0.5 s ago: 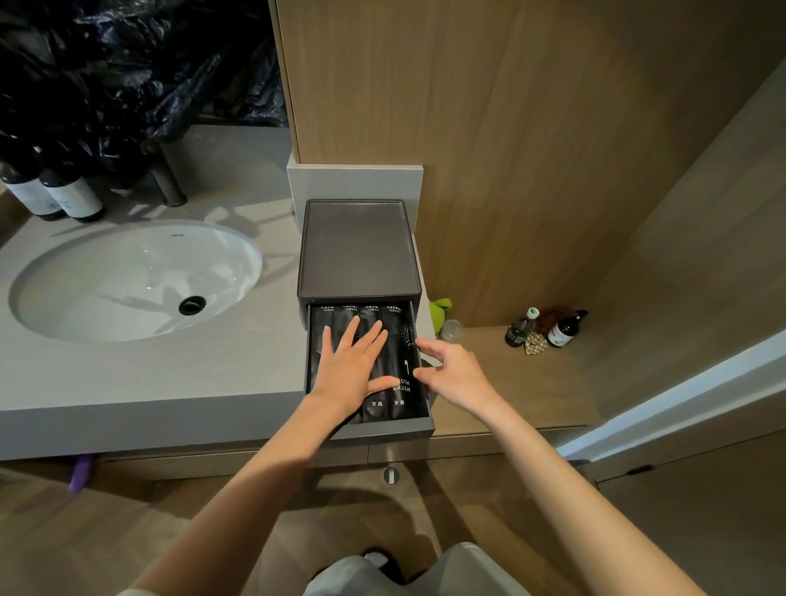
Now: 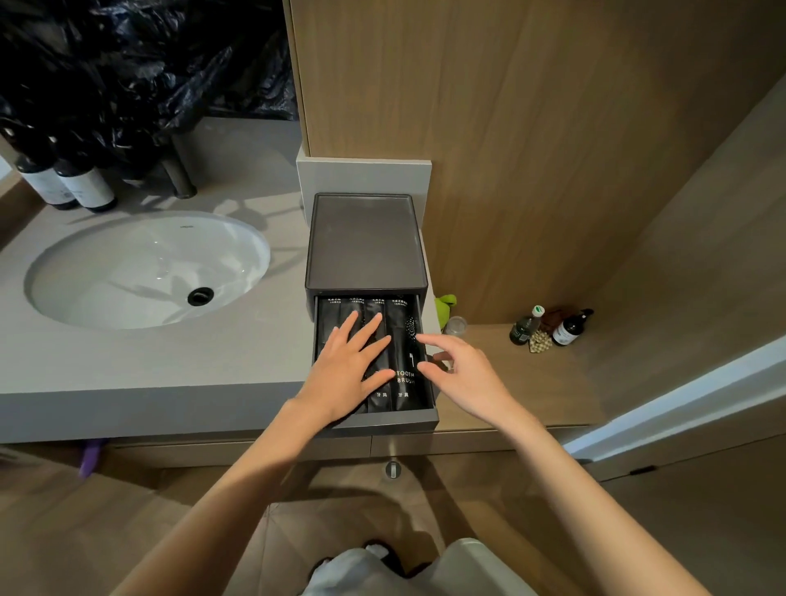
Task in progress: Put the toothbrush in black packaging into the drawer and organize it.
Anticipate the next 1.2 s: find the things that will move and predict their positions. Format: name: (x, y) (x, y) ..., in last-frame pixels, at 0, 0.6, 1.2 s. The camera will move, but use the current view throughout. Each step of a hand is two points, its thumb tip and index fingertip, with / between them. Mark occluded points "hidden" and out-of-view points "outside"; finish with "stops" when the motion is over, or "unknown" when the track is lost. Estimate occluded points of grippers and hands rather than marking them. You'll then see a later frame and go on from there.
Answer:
dark gray organizer drawer: (373, 362) (371, 362) (366, 323)
left hand: (397, 370)/(390, 332) (337, 431)/(336, 413) (323, 378)/(326, 336)
right hand: (420, 361)/(414, 331) (406, 416)/(397, 397) (407, 354)/(396, 319)

